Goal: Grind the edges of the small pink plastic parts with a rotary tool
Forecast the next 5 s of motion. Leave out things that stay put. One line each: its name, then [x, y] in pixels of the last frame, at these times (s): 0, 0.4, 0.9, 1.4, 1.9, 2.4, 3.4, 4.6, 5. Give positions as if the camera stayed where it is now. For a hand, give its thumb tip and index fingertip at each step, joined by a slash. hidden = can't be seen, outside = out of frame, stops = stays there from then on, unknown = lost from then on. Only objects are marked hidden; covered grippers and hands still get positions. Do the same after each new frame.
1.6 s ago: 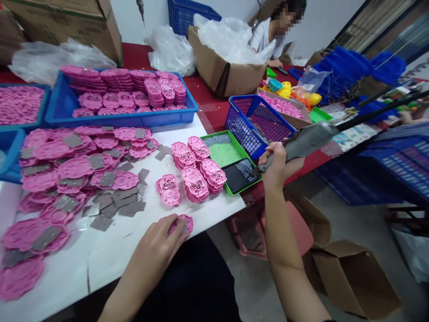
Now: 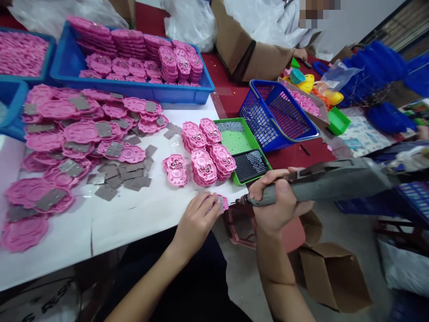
gray handheld rotary tool: [315, 185] [308, 188] [301, 186] [290, 184] [274, 187] [297, 189] hidden hidden [359, 218]
pink plastic part with gray plate: [215, 203] [216, 203] [215, 203] [216, 203] [215, 203] [217, 205] [223, 197] stops
left hand: [220, 211]/[225, 201] [219, 211]/[224, 203] [218, 213]/[223, 204] [219, 211]/[223, 203] [220, 210]/[223, 206] [223, 212]/[226, 204] [228, 205]/[231, 197] [230, 209]/[233, 198] [234, 217]/[236, 215]
right hand: [278, 179]/[289, 171] [267, 183]/[279, 173] [262, 183]/[274, 173] [254, 181]/[265, 172] [234, 186]/[244, 174] [261, 183]/[270, 176] unknown

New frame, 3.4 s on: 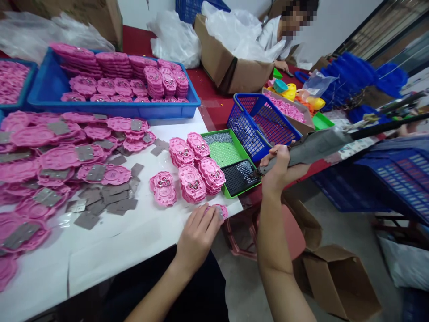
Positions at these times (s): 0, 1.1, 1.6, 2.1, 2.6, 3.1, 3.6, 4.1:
gray handheld rotary tool: hidden hidden [339, 243] [297, 195] [286, 187] [284, 187] [270, 178] [255, 181]
left hand: [220, 221]/[222, 212] [221, 227]/[223, 215] [225, 235]/[227, 234] [220, 224]/[221, 213] stops

